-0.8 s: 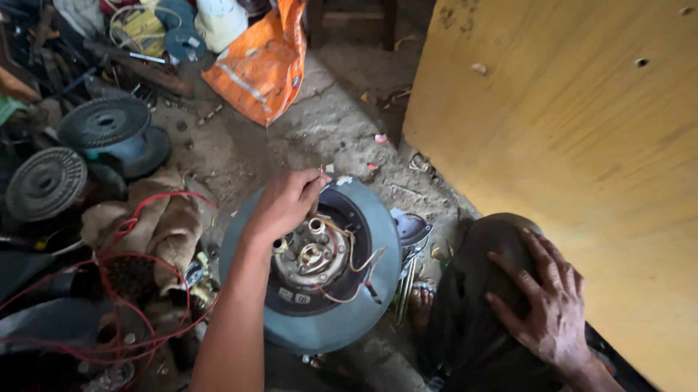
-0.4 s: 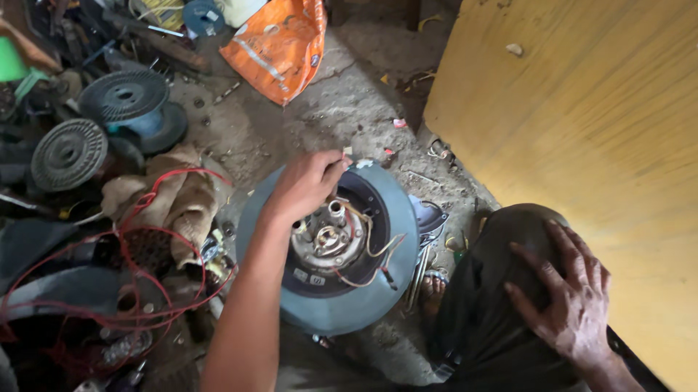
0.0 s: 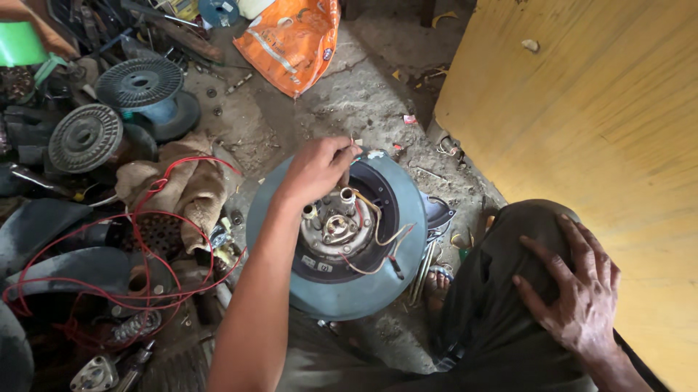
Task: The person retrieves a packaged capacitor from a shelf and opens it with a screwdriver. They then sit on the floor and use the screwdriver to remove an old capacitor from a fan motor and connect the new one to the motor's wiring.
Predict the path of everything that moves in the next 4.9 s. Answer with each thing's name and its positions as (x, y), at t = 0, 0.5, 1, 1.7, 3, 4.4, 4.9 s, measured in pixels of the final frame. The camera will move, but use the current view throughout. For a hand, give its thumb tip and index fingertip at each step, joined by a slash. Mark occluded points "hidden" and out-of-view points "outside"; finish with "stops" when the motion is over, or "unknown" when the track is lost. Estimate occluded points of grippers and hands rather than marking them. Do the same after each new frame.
left hand: (357, 150)/(352, 161) (348, 143)/(353, 150) (339, 155)/(347, 161) (340, 157)/(347, 156) (352, 147)/(356, 148) stops

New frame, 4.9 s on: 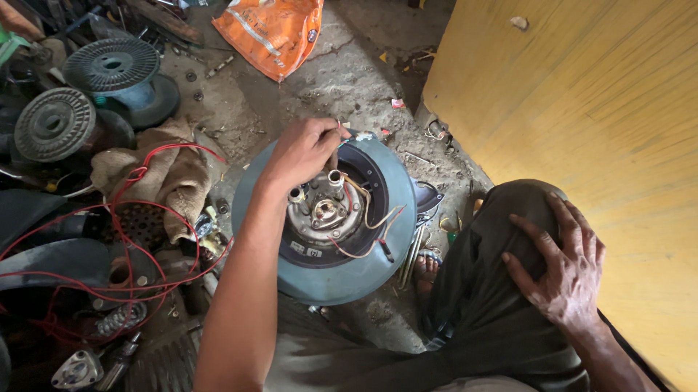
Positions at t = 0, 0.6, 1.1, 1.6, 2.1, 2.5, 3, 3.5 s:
beige wire leads with small black end piece: (381, 231) (381, 231) (378, 230) (393, 205) (403, 204) stops
right hand: (505, 257)/(514, 217) (504, 257)/(514, 219) (424, 276)/(386, 260) (424, 212)/(416, 205) (430, 205)/(420, 203) (425, 208)/(418, 197) (422, 206)/(428, 183) (424, 202)/(428, 182)

